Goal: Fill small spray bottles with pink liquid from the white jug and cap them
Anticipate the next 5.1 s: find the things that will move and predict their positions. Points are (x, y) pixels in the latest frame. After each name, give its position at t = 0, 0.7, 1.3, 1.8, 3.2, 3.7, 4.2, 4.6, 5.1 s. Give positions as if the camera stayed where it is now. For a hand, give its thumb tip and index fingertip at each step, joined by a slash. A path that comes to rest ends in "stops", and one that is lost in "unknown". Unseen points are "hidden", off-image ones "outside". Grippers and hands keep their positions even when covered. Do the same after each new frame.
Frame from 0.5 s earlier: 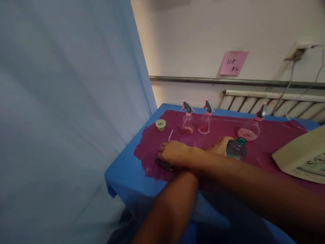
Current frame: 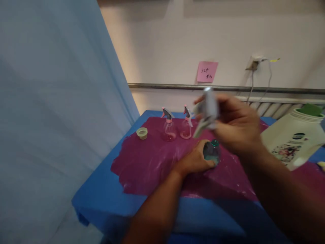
teal spray bottle: (212, 152) (215, 147) (215, 147) (216, 148) (219, 146) (221, 146) stops
gray and white spray head: (208, 110) (217, 131) (222, 134) (219, 136) (211, 133) (211, 133) stops
left hand: (216, 165)/(211, 144) (214, 161)/(211, 141) (215, 161)/(214, 140) (216, 160)/(215, 139) (214, 157)/(212, 139) (213, 157)/(214, 139) stops
right hand: (195, 119)/(197, 107) (217, 135)/(216, 129) (216, 140)/(214, 135) (215, 142)/(212, 138) (210, 141)/(216, 124) (212, 141)/(216, 126) (215, 140)/(218, 124) (213, 141)/(216, 125) (215, 141)/(216, 128)

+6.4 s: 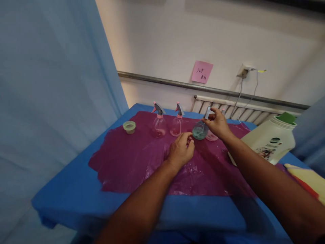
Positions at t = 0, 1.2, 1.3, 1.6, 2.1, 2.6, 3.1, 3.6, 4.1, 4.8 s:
teal spray bottle: (200, 131) (208, 124) stops
clear pink spray bottle: (176, 127) (190, 137) (194, 144) (200, 152) stops
gray and pink spray head: (179, 110) (194, 118) (200, 123) (208, 132) stops
left hand: (191, 142)/(193, 136) (188, 135)/(186, 129) (192, 137)/(190, 130) (206, 156)/(205, 141) (207, 154)/(204, 142) (205, 156)/(200, 140) (206, 156)/(201, 140) (206, 157)/(201, 140) stops
right hand: (200, 118)/(208, 109) (189, 126)/(191, 123) (195, 132)/(197, 127) (202, 142)/(205, 136) (202, 143)/(207, 130) (203, 144)/(209, 128) stops

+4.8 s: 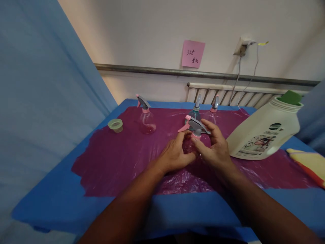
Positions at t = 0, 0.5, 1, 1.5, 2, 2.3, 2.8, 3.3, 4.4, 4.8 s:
clear pink spray bottle: (190, 146) (192, 147) (195, 144) (197, 146) (194, 137) (192, 147) (191, 143) (188, 144) (193, 144) (193, 144)
gray and pink spray head: (196, 126) (271, 96) (119, 167) (112, 173) (116, 169) stops
white jug with green spout: (266, 129) (266, 129) (266, 129) (266, 129) (266, 129) (266, 129) (266, 129) hidden (260, 137) (260, 135)
left hand: (197, 155)/(192, 132) (200, 155)/(193, 137) (200, 157)/(196, 133) (202, 164)/(197, 137) (198, 161)/(193, 131) (195, 162)/(193, 132) (191, 156)/(190, 133) (193, 157)/(189, 133) (193, 158)/(193, 132) (194, 158)/(194, 131)
right hand: (193, 140)/(201, 121) (240, 119)/(265, 100) (135, 161)/(124, 162) (116, 169)/(117, 167) (174, 164)/(168, 153) (266, 150)/(277, 141) (267, 132)/(278, 134) unknown

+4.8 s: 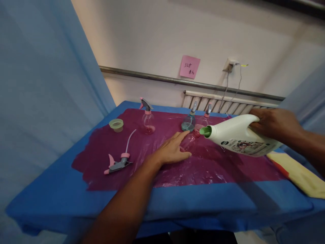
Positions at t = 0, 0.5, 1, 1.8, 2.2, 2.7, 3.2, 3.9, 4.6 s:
white jug with green spout: (243, 136) (244, 133) (244, 131) stops
right hand: (249, 122)/(251, 121) (250, 120)/(253, 119) (251, 118)/(255, 116) (253, 116)/(257, 115) (253, 116)/(257, 114) (254, 115)/(257, 114) stops

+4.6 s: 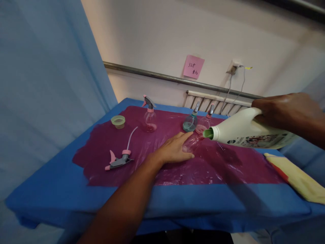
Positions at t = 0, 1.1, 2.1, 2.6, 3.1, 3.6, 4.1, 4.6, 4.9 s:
gray and pink spray head: (119, 161) (119, 161) (119, 161) (119, 161) (119, 161) (106, 164) (237, 81) (197, 122) (196, 124)
left hand: (193, 157)/(193, 132) (194, 157)/(193, 132) (192, 153)/(190, 132) (194, 159)/(190, 136) (194, 146)/(186, 142) (190, 158)/(191, 138) (193, 158)/(189, 135) stops
right hand: (256, 116)/(260, 115) (256, 115)/(261, 115) (250, 130)/(254, 131) unknown

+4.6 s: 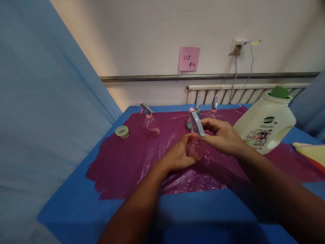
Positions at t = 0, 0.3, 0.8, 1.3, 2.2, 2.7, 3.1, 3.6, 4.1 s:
gray and pink spray head: (197, 123) (197, 125) (197, 127) (198, 127) (199, 128) (198, 130) (199, 129) (203, 129) (200, 128)
left hand: (201, 159)/(195, 137) (201, 160)/(196, 135) (201, 160)/(195, 132) (202, 160)/(197, 132) (203, 161)/(199, 132) (204, 161)/(199, 135) (204, 161)/(199, 135) (204, 161)/(198, 142) (202, 148)/(197, 133)
right hand: (193, 138)/(192, 130) (197, 136)/(195, 130) (199, 136)/(194, 133) (202, 137)/(194, 128) (204, 139)/(196, 124) (202, 139)/(193, 130) (201, 141)/(197, 133) (196, 144)/(203, 136) (193, 142)/(200, 135)

